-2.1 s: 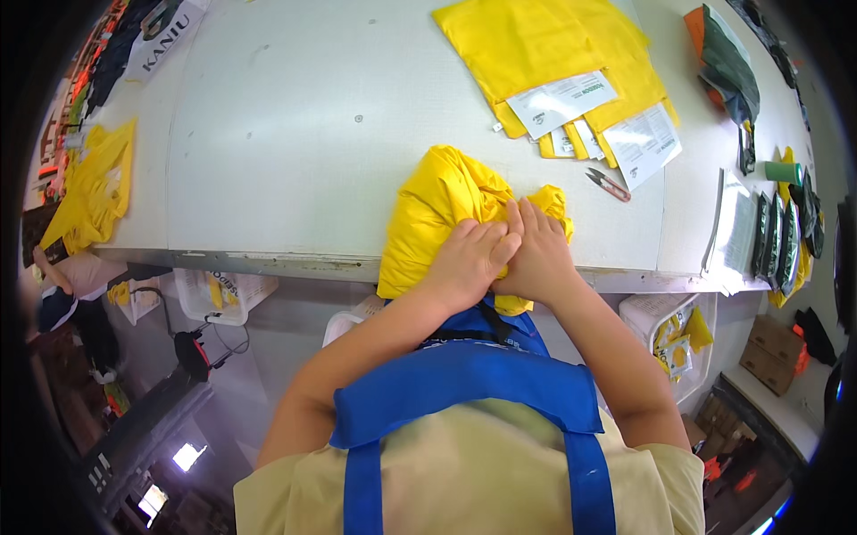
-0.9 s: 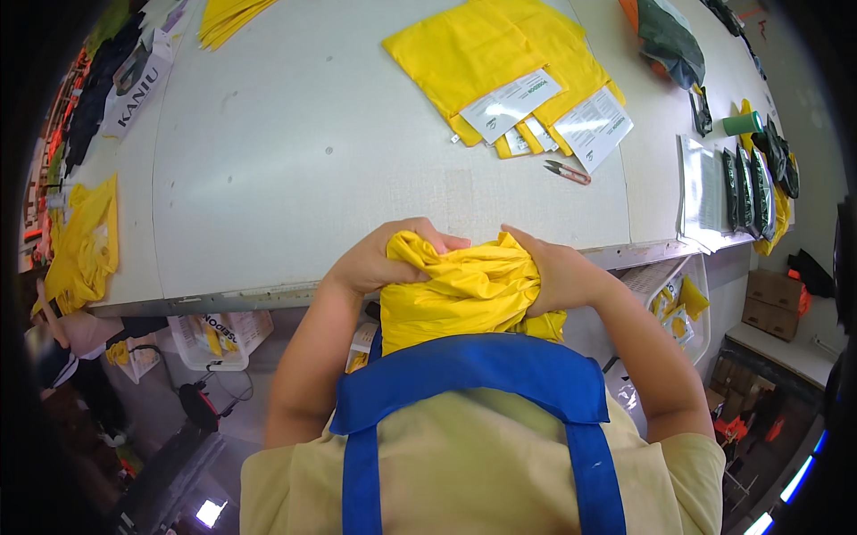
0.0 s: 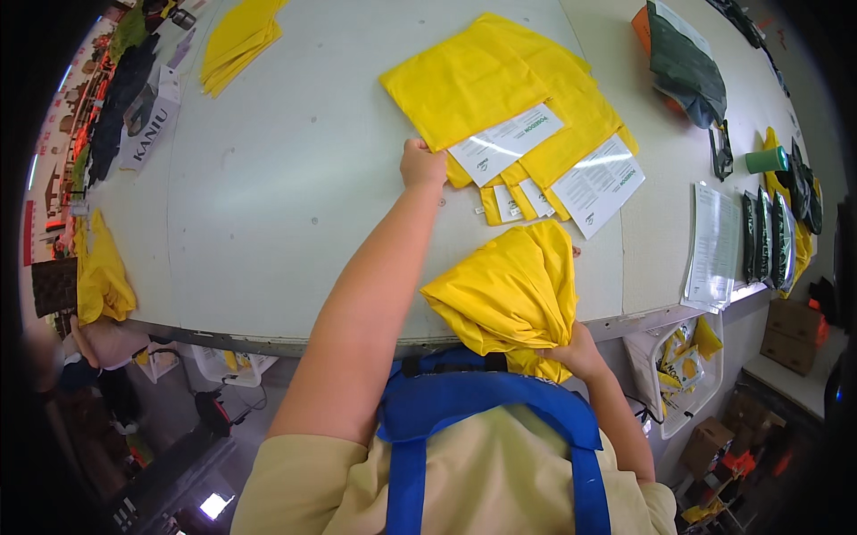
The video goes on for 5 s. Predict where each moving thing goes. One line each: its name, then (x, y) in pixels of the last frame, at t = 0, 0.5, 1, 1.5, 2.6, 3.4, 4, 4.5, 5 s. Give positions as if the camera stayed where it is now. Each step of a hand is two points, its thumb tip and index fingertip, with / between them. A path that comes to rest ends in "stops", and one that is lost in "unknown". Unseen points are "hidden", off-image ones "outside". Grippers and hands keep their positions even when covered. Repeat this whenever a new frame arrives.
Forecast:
yellow rain garment: (516, 297) (526, 295) (493, 302) (501, 305) (437, 341) (468, 313) (461, 306) (465, 298) (477, 293)
yellow zip pouch with printed insert: (469, 96) (382, 207) (374, 248) (375, 252) (352, 258) (355, 273) (369, 260) (378, 244) (371, 242)
left hand: (443, 150)/(428, 149) (373, 272)/(350, 256) (378, 301)/(353, 292) (387, 304)/(348, 287) (374, 303)/(384, 276) (385, 343)/(387, 329) (393, 347)/(367, 304) (390, 315)/(386, 294) (391, 316)/(382, 303)
right hand: (539, 351)/(544, 315) (544, 350)/(546, 317) (527, 351)/(526, 315) (529, 351)/(530, 318) (493, 379)/(495, 335) (499, 334)/(507, 301) (496, 330)/(503, 298) (500, 327)/(502, 298) (507, 319)/(512, 295)

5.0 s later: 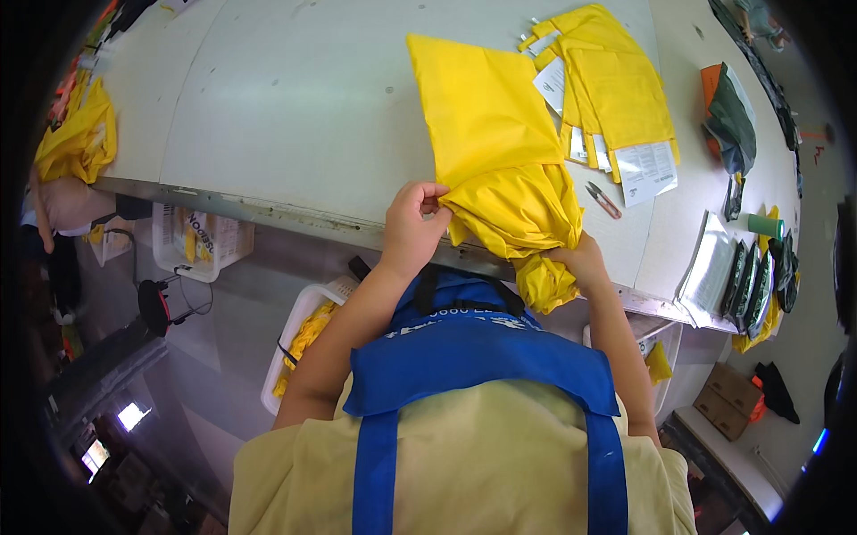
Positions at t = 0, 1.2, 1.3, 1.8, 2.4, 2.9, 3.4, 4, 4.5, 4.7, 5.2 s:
yellow rain garment: (522, 221) (525, 232) (526, 230) (528, 213) (498, 259) (488, 244) (506, 232) (513, 234) (526, 222) (542, 225) (581, 211)
yellow zip pouch with printed insert: (485, 114) (504, 115) (487, 119) (476, 91) (474, 115) (455, 132) (511, 138) (529, 128) (544, 110) (558, 117) (588, 121)
left hand: (447, 207)/(442, 191) (473, 208)/(471, 207) (464, 221)/(461, 219) (484, 187)/(484, 167) (528, 179)/(528, 160) (535, 161)/(533, 153) (432, 194)/(429, 182) (509, 211)/(488, 172) (497, 195)/(483, 139) (502, 198)/(519, 158) (505, 192)/(500, 146)
right hand: (548, 252)/(551, 234) (537, 249)/(537, 230) (539, 246)/(537, 227) (531, 223)/(542, 203) (518, 233)/(547, 202) (502, 243)/(524, 200) (533, 206)/(547, 183) (522, 202)/(532, 181) (543, 196)/(532, 176) (557, 184)/(548, 170) (622, 177)/(588, 151)

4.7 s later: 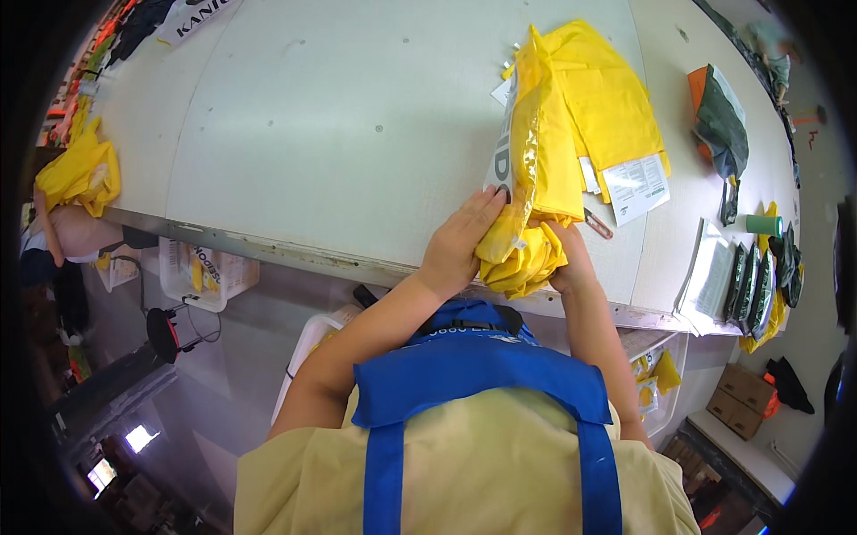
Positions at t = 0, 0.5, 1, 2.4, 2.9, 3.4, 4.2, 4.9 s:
yellow rain garment: (529, 254) (565, 238) (492, 260) (497, 269) (473, 267) (472, 270) (497, 298) (457, 279)
yellow zip pouch with printed insert: (538, 147) (567, 148) (507, 186) (496, 181) (475, 178) (474, 183) (483, 192) (480, 192)
left hand: (488, 231)/(500, 193) (491, 225)/(483, 181) (467, 226)/(485, 223) (489, 261)/(480, 216) (458, 258)/(458, 218) (450, 261)/(435, 213) (548, 251)/(549, 248) (454, 253)/(452, 218)
right hand: (541, 214)/(533, 199) (604, 201)/(569, 179) (542, 215)/(546, 197) (486, 219)/(483, 192) (456, 222)/(454, 188) (450, 194)/(458, 163) (489, 230)/(499, 199) (445, 218)/(454, 190)

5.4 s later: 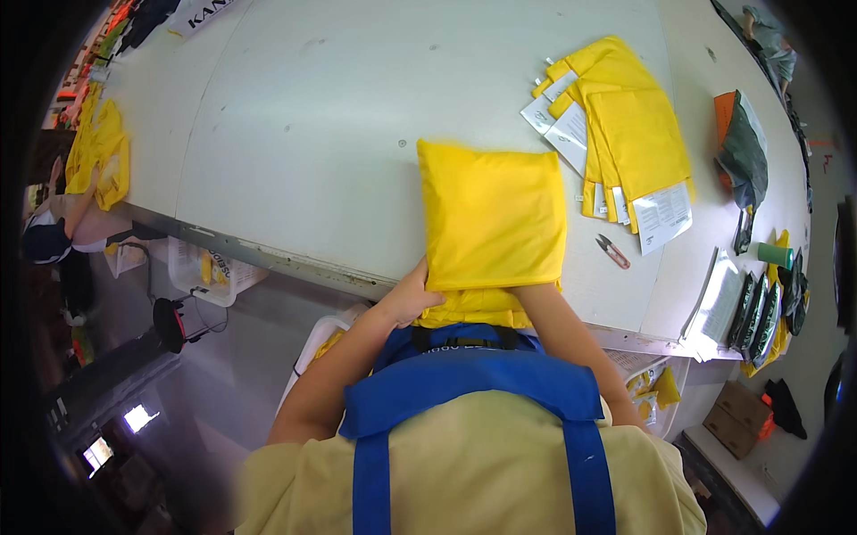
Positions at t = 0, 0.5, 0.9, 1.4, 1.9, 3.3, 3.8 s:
yellow rain garment: (475, 308) (490, 310) (470, 248) (437, 186) (447, 214) (475, 229) (473, 235)
yellow zip pouch with printed insert: (493, 221) (487, 229) (520, 180) (479, 250) (479, 244) (508, 255) (507, 257)
left hand: (446, 299)/(451, 250) (449, 300)/(451, 270) (441, 180)/(425, 139) (446, 237)/(426, 196) (448, 202)/(428, 181) (465, 224)/(483, 229) (465, 179)/(493, 199)
right hand: (469, 250)/(475, 227) (540, 270)/(537, 262) (534, 267)/(525, 268) (470, 189)/(488, 155) (467, 182)/(480, 147) (508, 195)/(499, 170) (504, 197)/(499, 179)

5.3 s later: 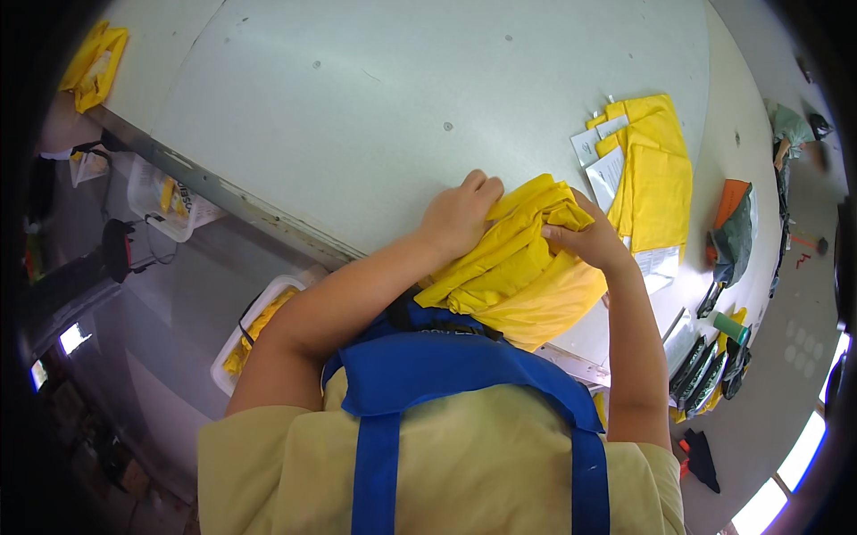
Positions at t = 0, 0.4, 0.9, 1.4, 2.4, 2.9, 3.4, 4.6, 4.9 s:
yellow rain garment: (506, 251) (494, 244) (486, 246) (484, 255) (480, 252) (513, 222) (511, 221) (529, 201) hidden
yellow zip pouch with printed insert: (538, 288) (524, 283) (523, 276) (517, 273) (523, 266) (553, 239) stops
left hand: (493, 217)/(491, 199) (508, 188)/(508, 172) (494, 179)/(495, 174) (504, 187)/(502, 179) (467, 205)/(463, 201) (482, 204)/(480, 202) (475, 227)/(474, 221) (490, 239)/(484, 211) (491, 216)/(489, 200)
right hand: (543, 230)/(545, 206) (551, 232)/(544, 210) (535, 210)/(531, 186) (525, 204)/(541, 186) (528, 195)/(543, 175) (485, 273)/(489, 246) (490, 261)/(486, 237) (483, 254)/(489, 229) (498, 254)/(537, 202)

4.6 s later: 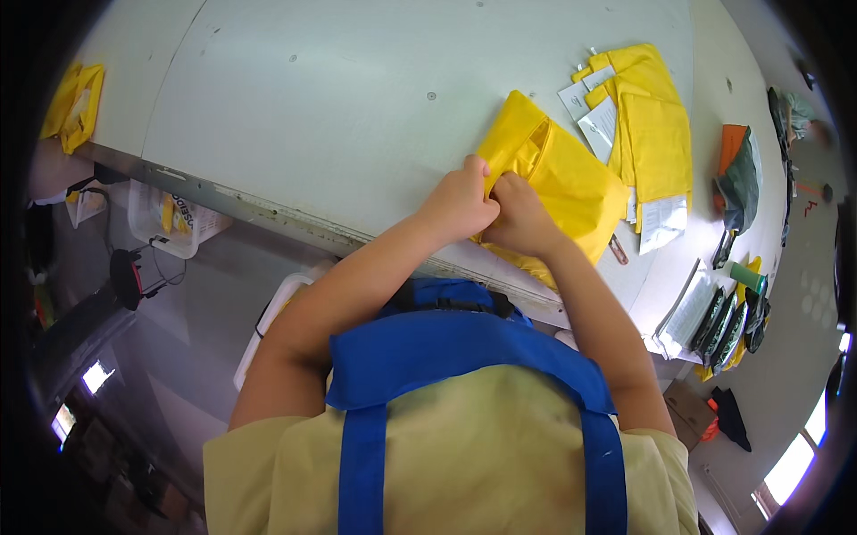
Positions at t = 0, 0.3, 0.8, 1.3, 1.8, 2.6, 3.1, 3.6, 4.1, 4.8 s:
yellow zip pouch with printed insert: (556, 190) (552, 191) (551, 196) (558, 192) (563, 174) (570, 178) (646, 357) (649, 405) hidden hidden
left hand: (490, 203)/(481, 176) (488, 180)/(484, 165) (509, 188)/(508, 177) (511, 182)/(507, 167) (464, 237)/(492, 199) (498, 170)/(489, 152) (573, 378)/(588, 342) (451, 304)/(454, 280) (412, 368)/(402, 361) (371, 385)/(352, 392)
right hand: (485, 220)/(488, 194) (500, 217)/(533, 160) (507, 217)/(526, 178) (497, 227)/(501, 222) (527, 165)/(531, 163) (521, 195)/(558, 171) (651, 421)/(672, 403) (612, 410)/(606, 407) (534, 349)/(526, 339) (453, 318)/(450, 314)

